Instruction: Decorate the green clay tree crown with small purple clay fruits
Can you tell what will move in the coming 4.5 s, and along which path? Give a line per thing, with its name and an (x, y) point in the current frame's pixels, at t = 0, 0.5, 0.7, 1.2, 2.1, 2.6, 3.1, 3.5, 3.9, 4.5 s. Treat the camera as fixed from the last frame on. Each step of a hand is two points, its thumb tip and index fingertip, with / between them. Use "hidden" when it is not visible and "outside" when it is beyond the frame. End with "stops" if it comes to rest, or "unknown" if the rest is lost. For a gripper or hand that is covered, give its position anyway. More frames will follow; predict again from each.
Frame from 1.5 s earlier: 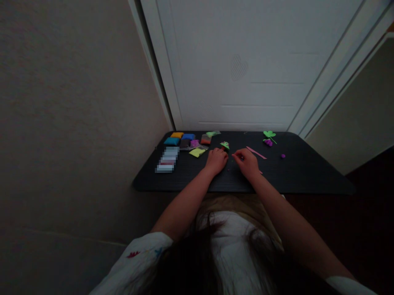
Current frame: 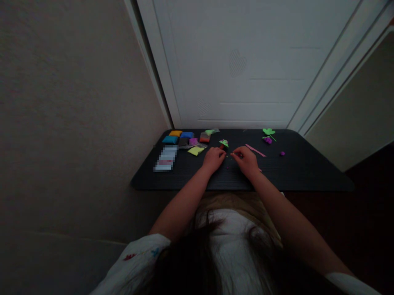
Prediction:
left hand: (225, 154)/(226, 155) (225, 154)/(226, 155) (225, 154)/(226, 155) (225, 154)/(226, 155) (225, 154)/(225, 155) (225, 154)/(226, 155) (226, 153)/(228, 154) (234, 155)/(241, 156) (257, 191)/(260, 188) (253, 190)/(255, 187)
right hand: (232, 154)/(234, 153) (233, 154)/(235, 153) (233, 154)/(234, 153) (232, 154)/(236, 155) (232, 155)/(232, 151) (233, 155)/(234, 153) (232, 154)/(234, 153) (248, 166)/(255, 163) (254, 195)/(262, 189) (251, 196)/(260, 194)

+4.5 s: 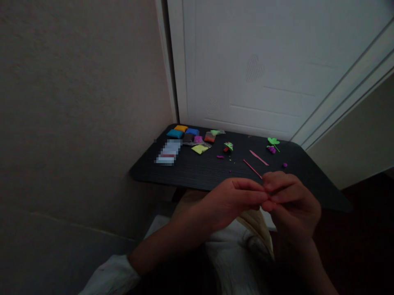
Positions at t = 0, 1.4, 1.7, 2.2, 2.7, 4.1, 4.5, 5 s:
left hand: (267, 199)/(267, 196) (237, 174)/(246, 175) (236, 175)/(245, 175) (242, 180)/(249, 182) (238, 173)/(245, 181) (239, 169)/(243, 173) (236, 166)/(241, 172) (237, 167)/(241, 175)
right hand: (262, 205)/(274, 204) (256, 172)/(254, 172) (247, 173)/(246, 173) (246, 175)/(245, 175) stops

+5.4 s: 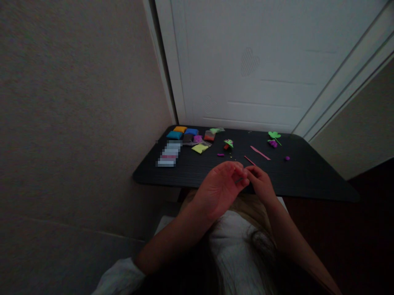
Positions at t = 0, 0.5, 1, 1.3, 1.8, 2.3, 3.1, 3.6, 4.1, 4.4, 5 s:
tiny yellow-green clay bit: hidden hidden hidden hidden hidden (222, 158) (227, 172) hidden hidden hidden (234, 174)
left hand: (233, 164)/(238, 172) (226, 158)/(230, 164) (224, 158)/(226, 159) (222, 157)/(223, 156) (220, 156)/(220, 156) (220, 154)/(224, 159) (223, 165)/(229, 175) (230, 171)/(233, 179) (236, 173)/(240, 179) (232, 167)/(240, 180) (229, 166)/(238, 178)

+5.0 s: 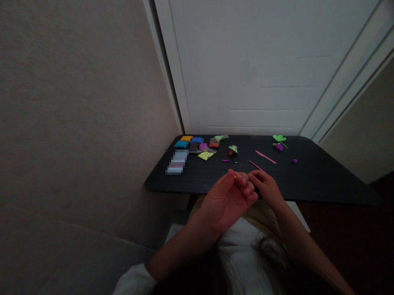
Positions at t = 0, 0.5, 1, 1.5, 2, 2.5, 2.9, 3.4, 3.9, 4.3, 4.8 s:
tiny yellow-green clay bit: (235, 177) (235, 176) (235, 176) (235, 175) hidden hidden hidden hidden (254, 188) stops
left hand: (230, 170)/(239, 181) (233, 172)/(239, 181) (231, 169)/(237, 179) (231, 169)/(238, 181) (241, 181)/(246, 191) (242, 181)/(246, 192) (238, 175)/(246, 191) (229, 168)/(243, 190) (230, 169)/(243, 189) (233, 171)/(247, 180) (237, 179)/(261, 187)
right hand: (250, 176)/(248, 177) (250, 176)/(248, 177) (250, 176)/(248, 177) (256, 176)/(253, 175) (252, 196)/(246, 183) (250, 194)/(247, 190) (254, 191)/(255, 191) (260, 187)/(255, 187) (256, 191)/(255, 188) (255, 191)/(258, 189) (255, 191)/(260, 183)

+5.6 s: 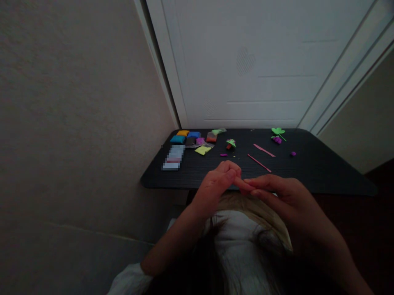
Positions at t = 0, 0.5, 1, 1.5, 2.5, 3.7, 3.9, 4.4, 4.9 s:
left hand: (232, 171)/(254, 189) (248, 161)/(260, 169) (242, 153)/(253, 167) (244, 158)/(254, 163) (255, 184)/(261, 184) (253, 177)/(255, 178) (253, 177)/(256, 178) (249, 173)/(250, 174) (249, 171)/(248, 173)
right hand: (254, 194)/(245, 190) (250, 171)/(252, 168) (249, 169)/(244, 163) (246, 167)/(248, 164) (256, 193)/(256, 179) (258, 186)/(255, 176) (258, 184)/(254, 174) (255, 178)/(250, 172) (252, 174)/(250, 174)

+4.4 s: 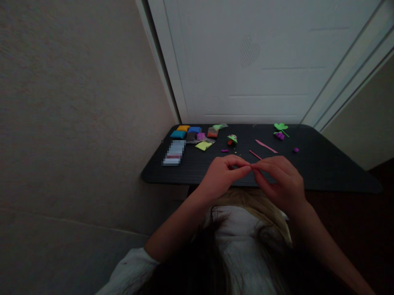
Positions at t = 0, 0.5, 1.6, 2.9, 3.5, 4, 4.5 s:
left hand: (252, 169)/(253, 170) (251, 167)/(250, 169) (236, 151)/(237, 151) (236, 163)/(236, 161) stops
right hand: (257, 174)/(252, 168) (254, 170)/(252, 170) (254, 165)/(253, 166) stops

